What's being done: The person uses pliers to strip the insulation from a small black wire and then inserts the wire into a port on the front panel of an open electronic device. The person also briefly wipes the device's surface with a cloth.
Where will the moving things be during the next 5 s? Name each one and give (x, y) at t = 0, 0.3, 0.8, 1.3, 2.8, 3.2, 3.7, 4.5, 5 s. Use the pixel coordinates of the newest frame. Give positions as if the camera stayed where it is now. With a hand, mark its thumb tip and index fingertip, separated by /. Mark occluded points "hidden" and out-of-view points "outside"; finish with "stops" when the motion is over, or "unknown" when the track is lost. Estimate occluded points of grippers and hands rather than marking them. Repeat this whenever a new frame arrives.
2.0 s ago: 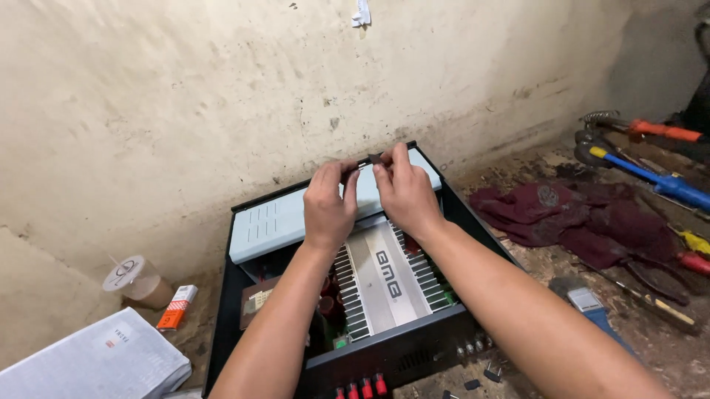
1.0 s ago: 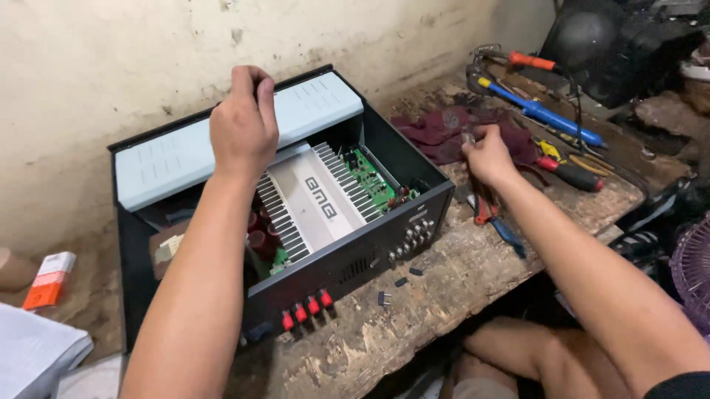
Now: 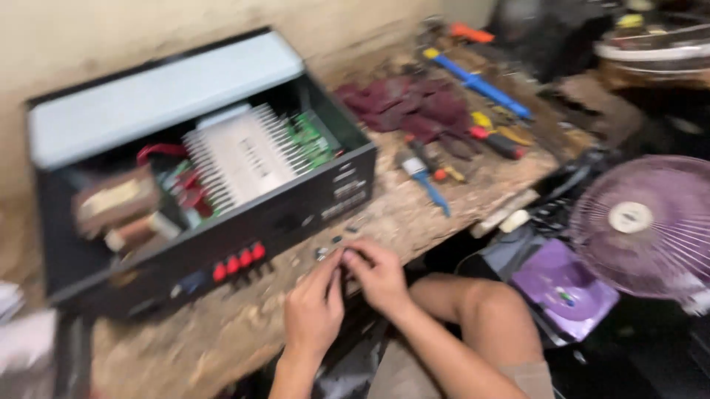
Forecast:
small metal jumper pin: hidden (362, 212) (343, 214) hidden hidden hidden hidden hidden hidden
small metal jumper pin: (322, 254) (322, 254) (322, 254) (322, 254) (351, 225) (349, 205) (346, 210) (349, 206) hidden
left hand: (334, 272)/(342, 253) (301, 291)/(298, 276) (320, 287)/(317, 281) (322, 287)/(318, 282) (247, 188)/(241, 205) (249, 189)/(242, 201) stops
right hand: (347, 255)/(343, 252) (365, 218)/(367, 212) (344, 222)/(348, 217) (353, 211)/(367, 194) (353, 229)/(356, 216) (347, 213)/(351, 209) (343, 217)/(346, 214) (345, 216)/(349, 215) (378, 197)/(377, 181)

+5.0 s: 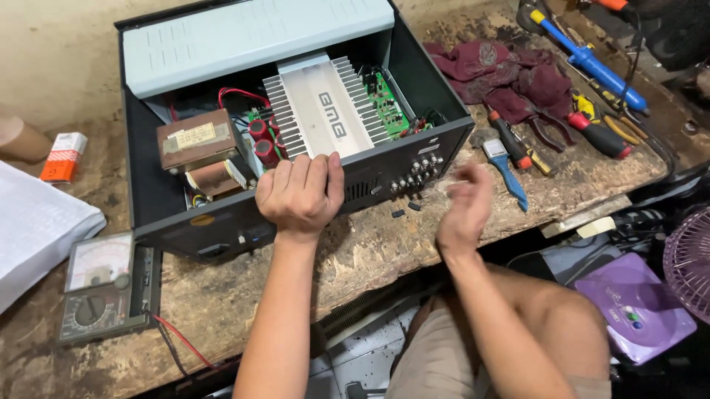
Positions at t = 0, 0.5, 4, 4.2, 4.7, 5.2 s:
small metal jumper pin: hidden hidden (449, 194) (445, 185) (436, 179) (431, 171)
left hand: (335, 155)/(322, 164) (330, 159)/(320, 169) (333, 161)/(321, 182) (330, 161)/(321, 169) stops
right hand: (466, 182)/(463, 163) (489, 151)/(480, 141) (449, 198)/(448, 189) (444, 191)/(448, 179) (439, 184)/(437, 180) (433, 183)/(431, 176)

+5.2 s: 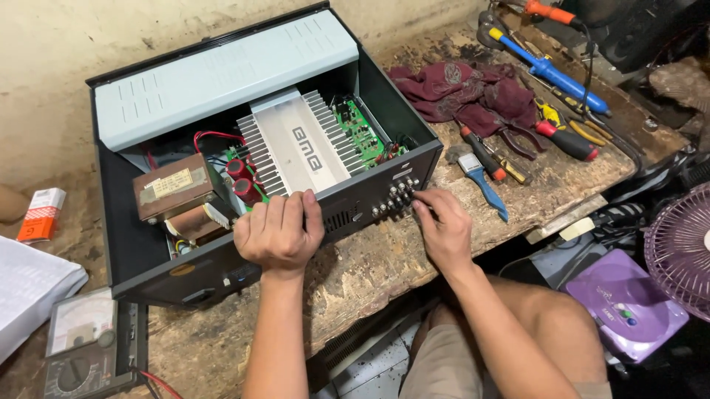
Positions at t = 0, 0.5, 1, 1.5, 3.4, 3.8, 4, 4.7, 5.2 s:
black and orange screwdriver: (483, 154) (483, 154) (483, 154) (483, 154) hidden hidden hidden (518, 161) (516, 209)
maroon cloth: (464, 94) (464, 94) (464, 94) (486, 42) (492, 100) stops
right hand: (415, 202)/(413, 196) (419, 206)/(435, 183) (455, 128)/(458, 126) outside (486, 178)/(491, 157) (513, 173)/(506, 158) (508, 177)/(515, 157) (536, 153)/(540, 124) (529, 216)/(502, 183)

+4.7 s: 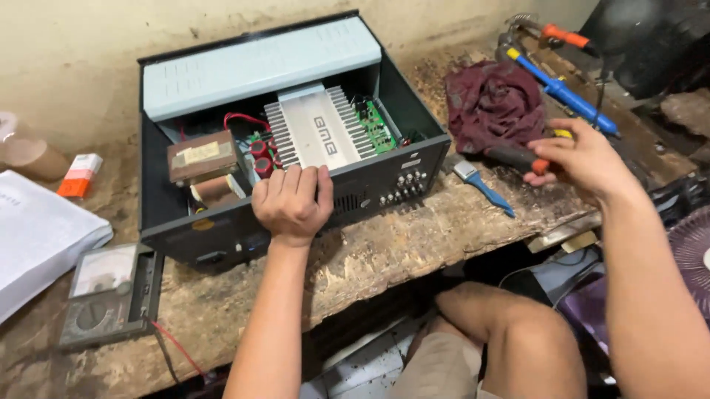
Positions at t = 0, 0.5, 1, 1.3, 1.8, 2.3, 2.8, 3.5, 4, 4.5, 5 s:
black and orange screwdriver: (516, 160) (507, 195) (444, 166) (449, 175) (450, 167) (455, 171) (455, 168) (444, 187) (436, 187) (444, 181) (444, 183)
left hand: (320, 165)/(312, 185) (324, 163)/(314, 178) (411, 173)/(386, 140) (417, 177)/(390, 145) (420, 175)/(391, 144) (422, 175)/(393, 145) (421, 177)/(394, 144) (403, 185)/(397, 147) (405, 185)/(397, 149) stops
right hand: (533, 154)/(539, 130) (520, 204)/(498, 176) (445, 183)/(444, 170) (436, 182)/(451, 182) (436, 176)/(454, 178) (440, 176)/(457, 178) (440, 175)/(457, 176) (428, 195)/(446, 195) (422, 193)/(438, 195) (428, 185)/(445, 185) (431, 186)/(448, 185)

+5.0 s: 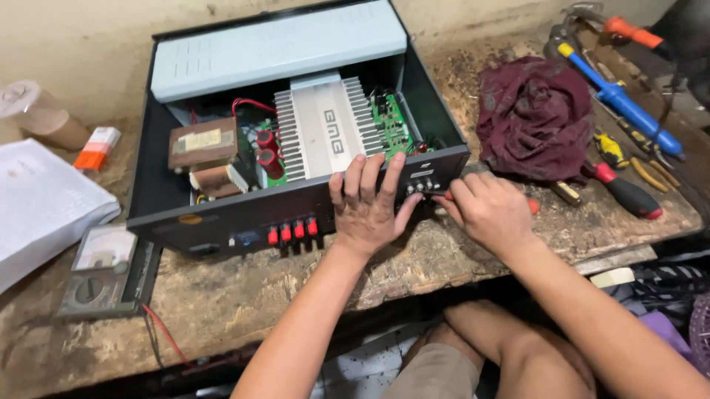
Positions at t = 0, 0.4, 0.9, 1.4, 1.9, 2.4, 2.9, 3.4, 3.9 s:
black and orange screwdriver: (455, 196) (455, 192) (456, 191) (457, 195) (451, 204) (453, 205) (494, 204) (511, 177) (518, 173)
open black amplifier: (295, 131) (307, 150) (310, 149) (305, 133) (305, 128) (303, 130) (299, 131) (289, 139) (289, 139)
left hand: (417, 194)/(402, 155) (421, 191)/(399, 154) (424, 193)/(401, 156) (419, 193)/(404, 154) (414, 194)/(405, 154) (398, 206)/(414, 166) (394, 205)/(412, 168) (400, 198)/(419, 167) (411, 197)/(422, 169)
right hand: (440, 197)/(461, 197) (440, 194)/(468, 195) (439, 197)/(468, 198) (444, 197)/(464, 198) (433, 208)/(454, 211) (440, 207)/(459, 208) (455, 202)/(458, 193) (508, 162)/(514, 153) (561, 111)/(573, 108)

